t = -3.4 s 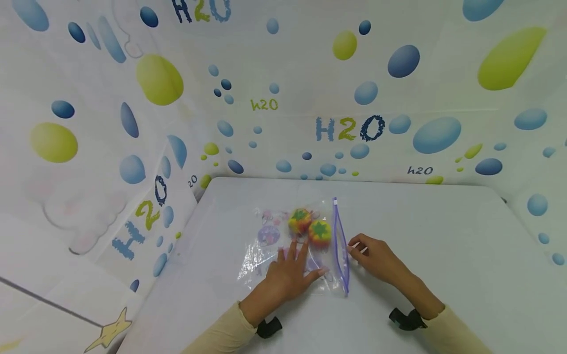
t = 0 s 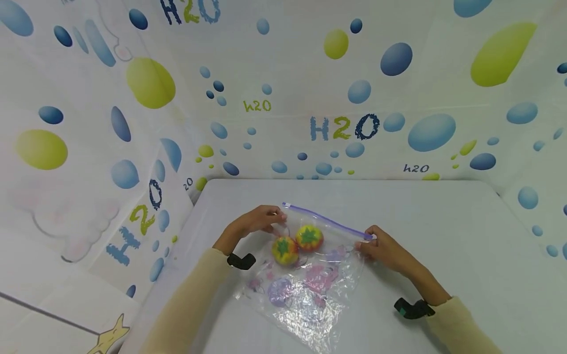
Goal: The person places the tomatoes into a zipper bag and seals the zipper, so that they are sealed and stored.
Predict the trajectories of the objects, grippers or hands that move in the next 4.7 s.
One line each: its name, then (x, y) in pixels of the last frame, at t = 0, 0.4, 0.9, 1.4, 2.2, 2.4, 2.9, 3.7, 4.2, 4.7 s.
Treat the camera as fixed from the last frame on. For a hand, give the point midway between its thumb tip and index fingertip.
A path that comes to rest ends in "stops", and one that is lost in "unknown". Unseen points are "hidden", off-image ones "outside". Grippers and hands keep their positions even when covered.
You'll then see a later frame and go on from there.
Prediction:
clear zipper bag with tomatoes: (306, 272) (308, 274) (312, 276) (317, 281) stops
left hand: (278, 221) (273, 224) (270, 227) (271, 232) (275, 223) (274, 219) stops
right hand: (353, 243) (354, 239) (356, 241) (359, 238) (360, 236) (358, 235) (354, 229) (309, 217) (276, 217) (274, 220)

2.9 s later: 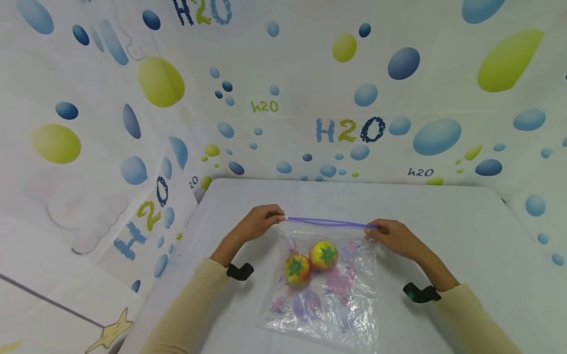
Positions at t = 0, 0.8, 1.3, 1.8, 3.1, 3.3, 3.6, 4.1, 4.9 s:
right hand: (358, 231) (313, 218) (280, 218) (278, 220) (279, 224) (279, 224) (280, 223) (290, 224) (314, 223)

